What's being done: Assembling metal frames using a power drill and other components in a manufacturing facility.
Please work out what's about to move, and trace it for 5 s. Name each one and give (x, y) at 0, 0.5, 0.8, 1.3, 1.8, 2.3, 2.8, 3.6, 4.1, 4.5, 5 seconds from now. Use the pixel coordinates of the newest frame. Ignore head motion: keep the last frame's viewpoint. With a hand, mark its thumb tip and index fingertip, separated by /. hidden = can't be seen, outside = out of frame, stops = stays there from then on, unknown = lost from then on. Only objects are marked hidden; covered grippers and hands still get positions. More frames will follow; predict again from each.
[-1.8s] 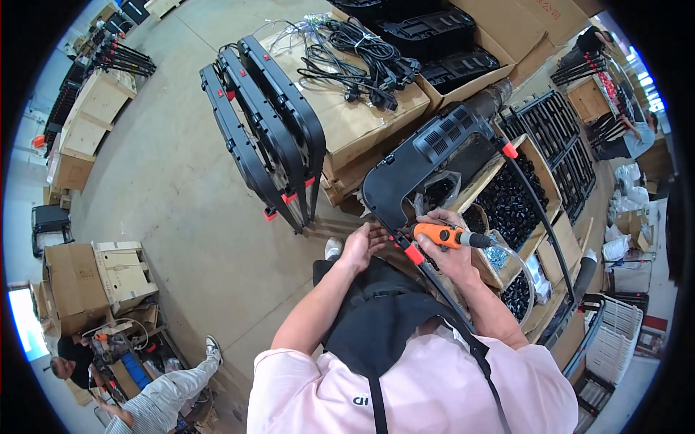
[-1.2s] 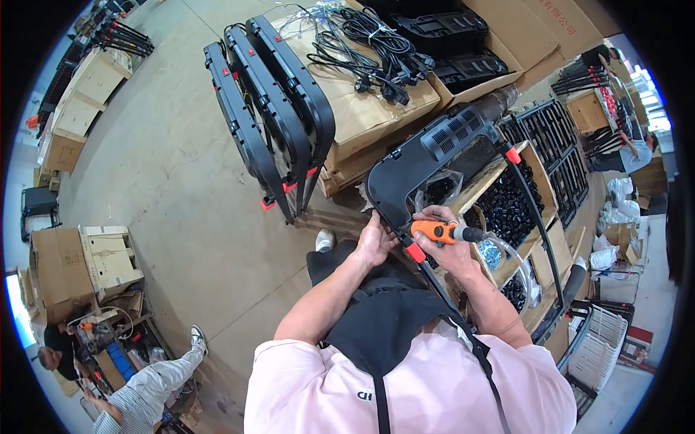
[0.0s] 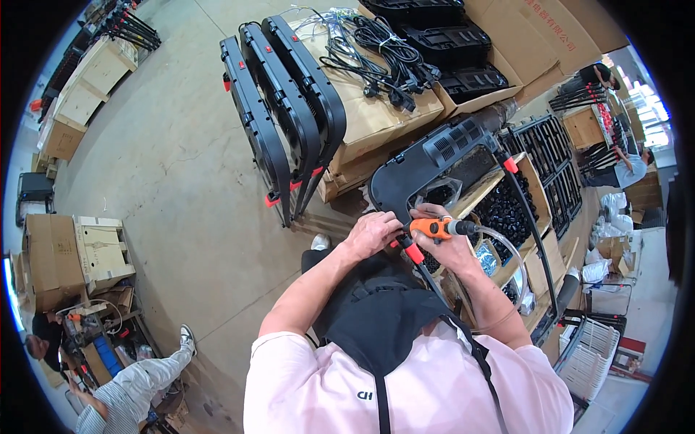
orange pneumatic screwdriver: (439, 228) (435, 207) (421, 201) (419, 196) (422, 198) (435, 159) (409, 150) (422, 162) (470, 137) (460, 135) (450, 135)
left hand: (398, 236)/(400, 227) (365, 211)/(368, 211) (370, 208)/(370, 205) (374, 212)/(368, 201) (379, 210)/(382, 202) (362, 190)/(369, 190) (378, 175)/(375, 168) (388, 177)/(380, 177) (399, 150)/(406, 157) (422, 150)/(418, 143) (423, 150)/(421, 144)
right hand: (416, 236)/(421, 211) (409, 212)/(416, 187) (396, 207)/(403, 183) (392, 206)/(398, 184) (396, 205)/(402, 181) (409, 163)/(415, 144) (391, 162)/(395, 142) (400, 164)/(407, 143) (446, 133)/(455, 120) (438, 135)/(445, 119) (434, 142)/(435, 124)

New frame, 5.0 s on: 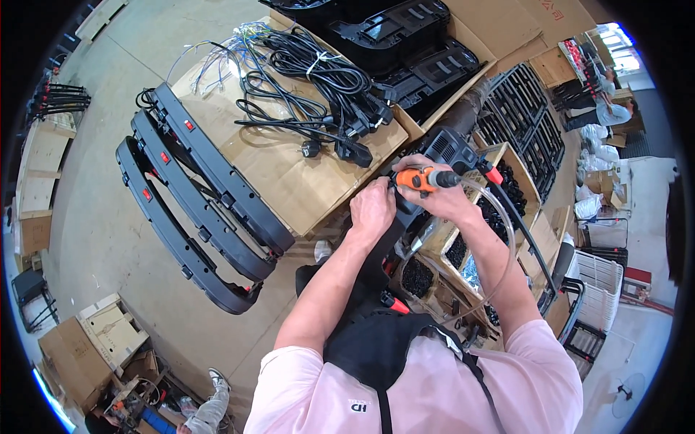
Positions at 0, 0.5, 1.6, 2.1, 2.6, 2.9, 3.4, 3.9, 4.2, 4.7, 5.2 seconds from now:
orange pneumatic screwdriver: (422, 179) (426, 171) (470, 127) (470, 129) (466, 126) (476, 123) (506, 133) (492, 128) (478, 123) (479, 117) (509, 128)
left hand: (392, 190)/(388, 181) (394, 182)/(388, 181) (417, 161)/(407, 150) (426, 159)/(416, 149) (423, 145)/(418, 147) (419, 139)/(413, 142) (431, 136)/(434, 142) (452, 139)/(451, 130) (447, 138)/(443, 133) (446, 138)/(442, 134) (456, 134)/(447, 134)
right hand: (404, 193)/(402, 166) (406, 184)/(409, 156) (449, 132)/(455, 115) (448, 134)/(454, 118) (447, 133)/(452, 117) (460, 130)/(462, 113) (487, 135)/(491, 120) (477, 134)/(481, 119) (469, 132)/(474, 117) (468, 131)/(474, 118) (491, 135)/(495, 120)

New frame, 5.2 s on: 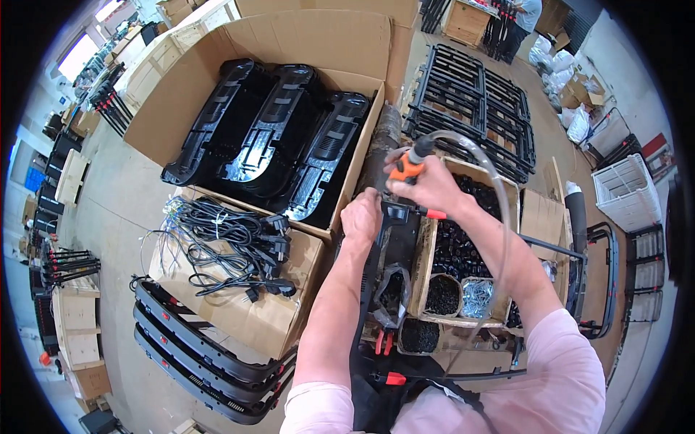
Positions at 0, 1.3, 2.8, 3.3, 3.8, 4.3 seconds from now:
orange pneumatic screwdriver: (408, 165) (419, 184) (486, 421) (462, 402) (466, 353) (467, 343)
black vented plastic console panel: (367, 266) (367, 266) (367, 266) (367, 266) (367, 266) (345, 267)
left hand: (377, 196)/(370, 200) (400, 209)/(399, 205) (427, 341)/(426, 338) (460, 401)/(453, 407) (472, 396)/(464, 394) (346, 321)/(304, 301)
right hand: (392, 189)/(390, 167) (405, 205)/(407, 185) (466, 423)/(476, 406) (454, 396)/(452, 383) (459, 364)/(460, 351) (465, 353)/(470, 334)

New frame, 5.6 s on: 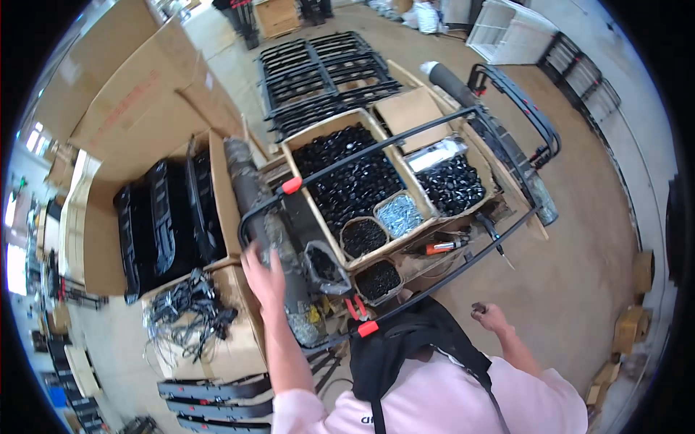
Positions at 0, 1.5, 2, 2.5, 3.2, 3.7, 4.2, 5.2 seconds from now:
black tubular metal frame with red clips: (402, 217) (366, 254) outside hidden outside outside outside outside
left hand: (267, 254)/(252, 247) (349, 337)/(345, 333) outside outside outside outside outside outside

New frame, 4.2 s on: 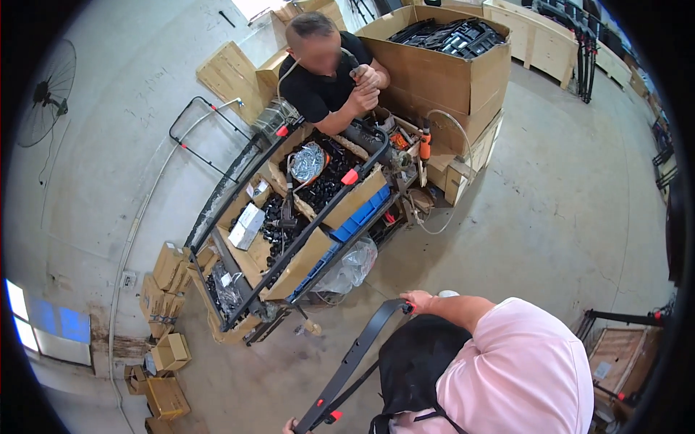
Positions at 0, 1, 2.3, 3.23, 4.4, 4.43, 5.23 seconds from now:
black tubular metal frame with red clips: (353, 369) (396, 339) (366, 361) (383, 332) (363, 347) (362, 349) (356, 345)
white paint marker: hidden hidden (364, 301) (446, 245) (456, 313) (452, 312) (406, 300)
small marker cap: hidden hidden (361, 331) (314, 333) (265, 306) (261, 312) (251, 312)
left hand: (298, 426)/(292, 422) (370, 401)/(341, 395) (367, 333)/(363, 332) (323, 327)/(322, 335) (268, 299)/(274, 313) (265, 306)/(271, 319) (256, 312)/(263, 322)
right hand: (401, 310)/(401, 301) (408, 153)/(408, 152) (363, 291)/(361, 293) (446, 235)/(442, 246) (452, 314)/(448, 312) (448, 314)/(444, 311) (401, 305)/(399, 300)

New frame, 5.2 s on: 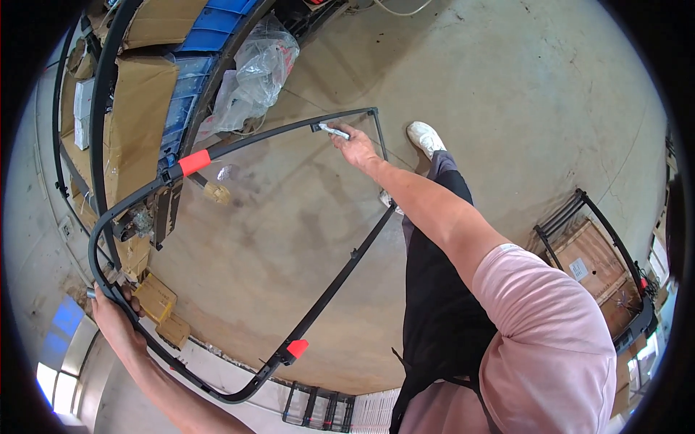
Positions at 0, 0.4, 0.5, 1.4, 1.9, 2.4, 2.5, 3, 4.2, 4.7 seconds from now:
black tubular metal frame with red clips: (255, 244) (249, 253) (251, 248) (252, 251) (253, 251) (253, 255) (256, 250) (270, 247) (286, 248) (286, 248)
white paint marker: (335, 131) (323, 143) (348, 143) (326, 141) (321, 124) (317, 136) (328, 162) (369, 114) (92, 242) (130, 132)
small marker cap: (91, 293) (96, 308) (98, 305) (100, 311) (100, 313) (104, 319) (105, 313) (107, 305) (128, 267) (122, 215)
left hand: (96, 287)/(111, 291) (100, 294)/(114, 299) (102, 300)/(115, 305) (102, 303)/(117, 307) (103, 304)/(116, 306) (107, 309)/(118, 311) (107, 306)/(118, 308) (106, 302)/(116, 292) (134, 276)/(127, 266) (161, 298)/(82, 279)
right hand: (327, 140)/(324, 131) (332, 146)/(329, 138) (336, 150)/(335, 141) (326, 142)/(323, 138) (323, 127)/(318, 126) (321, 140)/(319, 142) (327, 158)/(327, 157) (366, 123)/(363, 115) (65, 275)/(82, 256) (116, 109)/(134, 101)

